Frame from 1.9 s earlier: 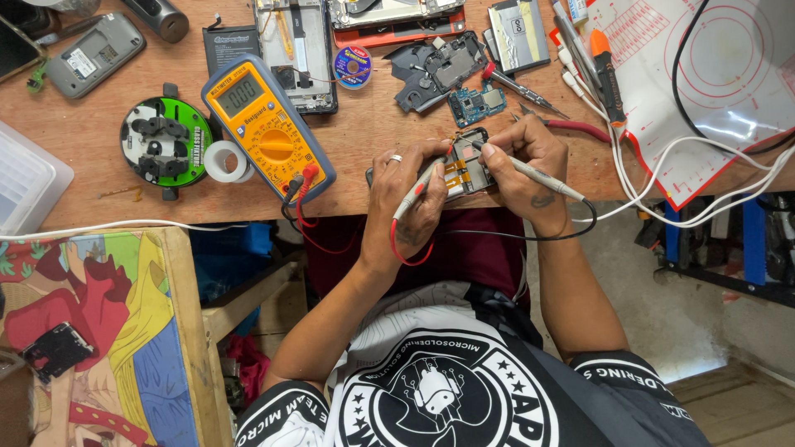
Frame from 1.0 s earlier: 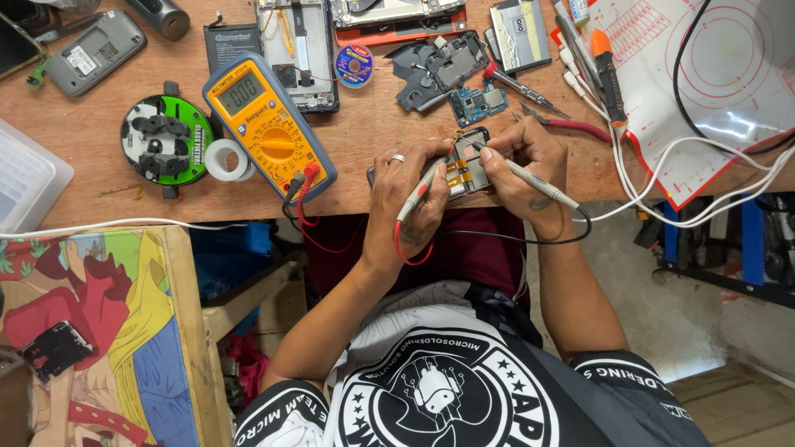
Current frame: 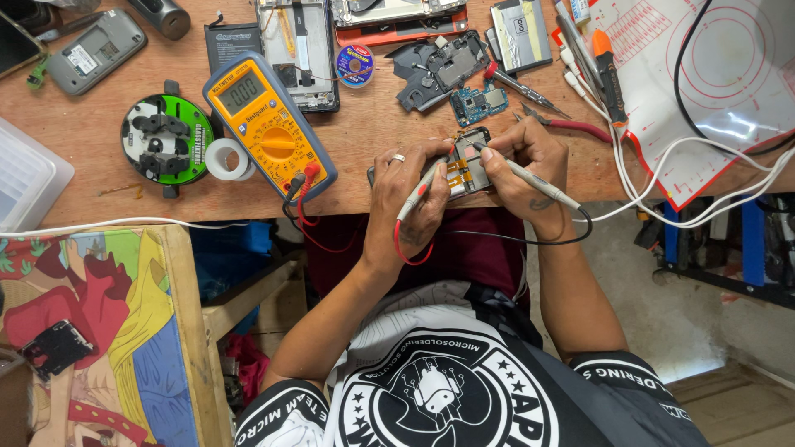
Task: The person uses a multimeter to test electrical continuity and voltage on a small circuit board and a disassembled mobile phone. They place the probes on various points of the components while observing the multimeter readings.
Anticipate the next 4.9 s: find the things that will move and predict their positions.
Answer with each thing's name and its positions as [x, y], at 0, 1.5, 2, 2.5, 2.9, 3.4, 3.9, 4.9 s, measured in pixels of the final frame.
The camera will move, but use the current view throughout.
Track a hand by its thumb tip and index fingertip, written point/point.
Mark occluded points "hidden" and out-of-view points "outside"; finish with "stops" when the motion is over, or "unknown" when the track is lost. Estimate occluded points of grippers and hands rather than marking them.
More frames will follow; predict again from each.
grey multimeter probe with black lead: [528, 178] [529, 177] [531, 177] [531, 178] [529, 178] [538, 155] [526, 82] [510, 82]
right hand: [488, 148]/[497, 148] [488, 147]/[498, 148] [490, 147]/[500, 149] [490, 147]/[499, 150] [489, 148]/[499, 150] [493, 139]/[505, 123] [480, 105]/[483, 111] [470, 107]/[478, 110]

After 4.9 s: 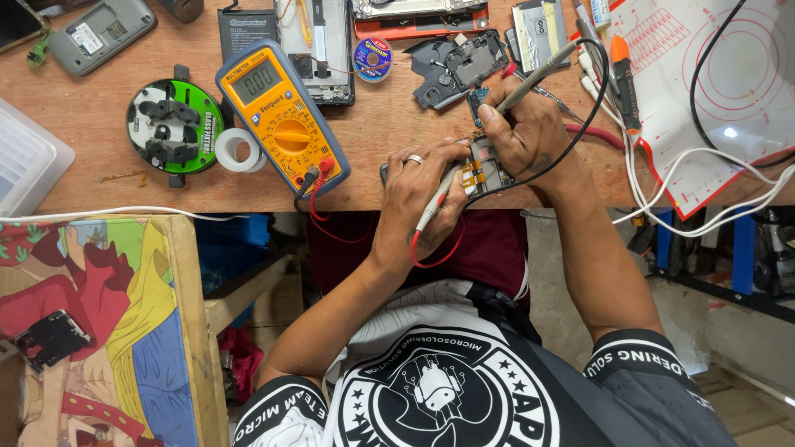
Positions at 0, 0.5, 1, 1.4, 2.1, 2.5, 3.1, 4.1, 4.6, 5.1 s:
grey multimeter probe with black lead: [528, 84] [526, 85] [467, 90] [475, 82] [560, 133] [556, 133] [554, 133] stops
right hand: [485, 108]/[493, 112] [483, 109]/[492, 114] [458, 117]/[472, 110] [458, 115]/[473, 105] [506, 131]/[505, 133] [503, 129]/[503, 132] [501, 129]/[501, 131] stops

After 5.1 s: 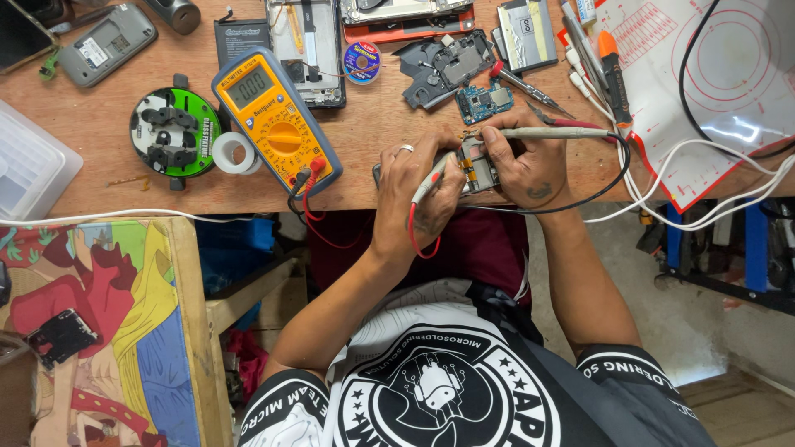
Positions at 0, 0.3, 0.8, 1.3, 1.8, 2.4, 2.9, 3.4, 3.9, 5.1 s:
grey multimeter probe with black lead: [539, 133] [538, 133] [539, 131] [539, 131] [536, 135] [534, 142] [533, 145] [531, 164] stops

